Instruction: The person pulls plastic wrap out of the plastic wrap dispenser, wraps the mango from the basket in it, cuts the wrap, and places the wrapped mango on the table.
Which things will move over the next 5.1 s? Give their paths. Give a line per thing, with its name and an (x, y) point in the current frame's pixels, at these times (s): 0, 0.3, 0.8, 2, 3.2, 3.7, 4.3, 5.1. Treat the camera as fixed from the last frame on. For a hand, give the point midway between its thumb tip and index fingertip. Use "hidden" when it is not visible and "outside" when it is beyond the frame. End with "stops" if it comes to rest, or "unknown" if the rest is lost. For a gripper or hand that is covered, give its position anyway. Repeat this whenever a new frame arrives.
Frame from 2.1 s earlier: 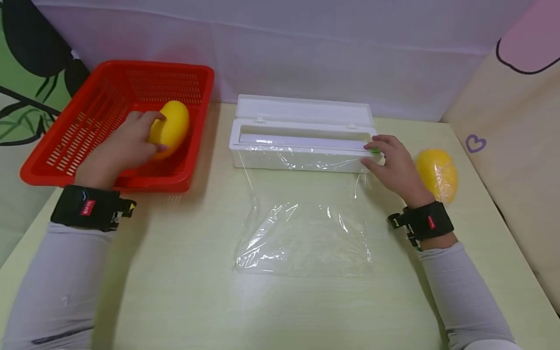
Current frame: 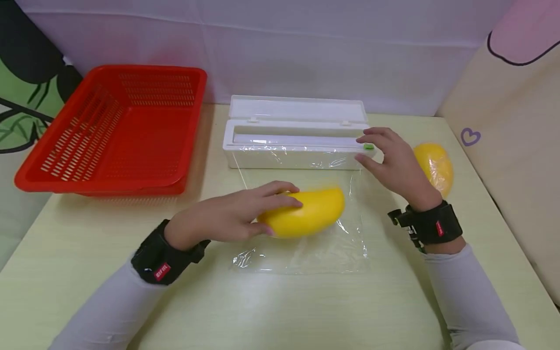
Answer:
yellow mango: (304, 213) (307, 230) (304, 239) stops
left hand: (279, 220) (283, 233) (282, 241) (260, 238) (226, 266) (228, 267) (227, 260) (251, 229)
right hand: (349, 150) (341, 160) (334, 186) (344, 214) (355, 259) (356, 257) (357, 252) (345, 234)

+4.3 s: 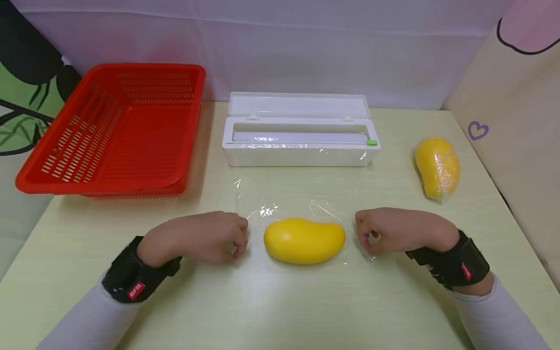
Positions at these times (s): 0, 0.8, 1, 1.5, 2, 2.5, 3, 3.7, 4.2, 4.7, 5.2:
yellow mango: (304, 240) (304, 239) (303, 237) (302, 228) (302, 220) (301, 210) (304, 208) (304, 207) (306, 204) stops
clear plastic wrap sheet: (302, 209) (301, 205) (301, 202) (301, 197) (301, 193) (300, 189) (300, 187) (300, 185) (300, 184) (300, 182) (301, 178)
left hand: (228, 260) (251, 229) (253, 219) (253, 204) (251, 197) (246, 193) (252, 194) (243, 186) (237, 184) (233, 177) (282, 205)
right hand: (360, 251) (347, 233) (345, 228) (339, 218) (337, 207) (339, 211) (322, 199) (313, 206) (315, 203) (312, 200) (309, 196)

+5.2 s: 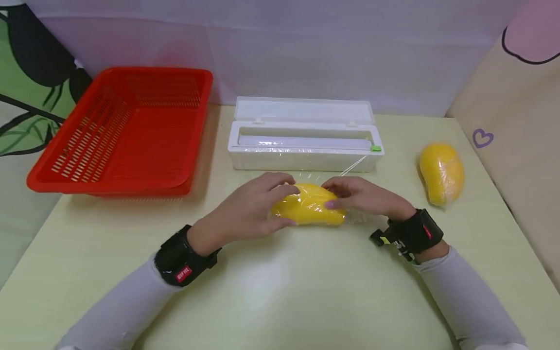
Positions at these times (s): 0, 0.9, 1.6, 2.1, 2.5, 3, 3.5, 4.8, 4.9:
yellow mango: (308, 204) (311, 198) (308, 192) (306, 184) (305, 179) (306, 173) (304, 170) stops
clear plastic wrap sheet: (305, 182) (307, 177) (306, 174) (306, 171) (304, 169) (305, 167) stops
left hand: (286, 208) (282, 199) (281, 195) (279, 186) (279, 180) (281, 176) (275, 173) stops
right hand: (313, 200) (317, 186) (319, 175) (313, 189) (313, 182) (312, 173) stops

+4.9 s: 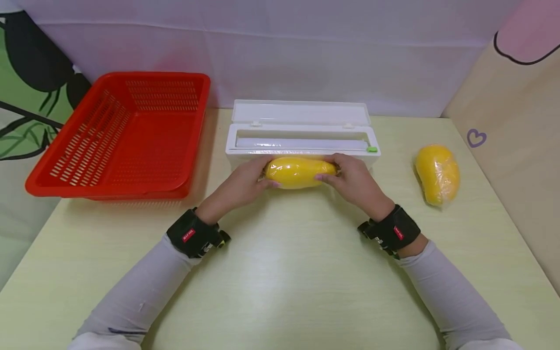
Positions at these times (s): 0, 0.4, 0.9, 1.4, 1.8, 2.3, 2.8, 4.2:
yellow mango: (299, 172) (299, 173) (300, 174) (301, 175) (301, 178) (300, 184) (302, 190) (305, 196)
clear plastic wrap sheet: (299, 166) (299, 167) (300, 168) (301, 169) (301, 171) (301, 175) (299, 181) (298, 186)
left hand: (272, 173) (271, 174) (272, 173) (273, 178) (271, 181) (267, 170) (247, 153) (244, 153)
right hand: (310, 170) (309, 173) (311, 170) (311, 174) (312, 182) (314, 183) (313, 190) (364, 151)

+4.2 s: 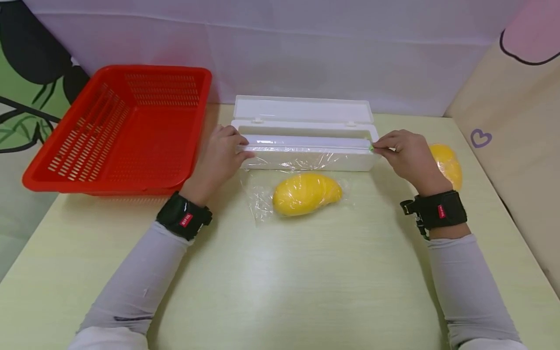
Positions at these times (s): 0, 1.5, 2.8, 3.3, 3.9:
green sliding cutter: (371, 147) (359, 147) (350, 147) (345, 147) hidden
right hand: (367, 150) (351, 149) (340, 148) (337, 148) unknown

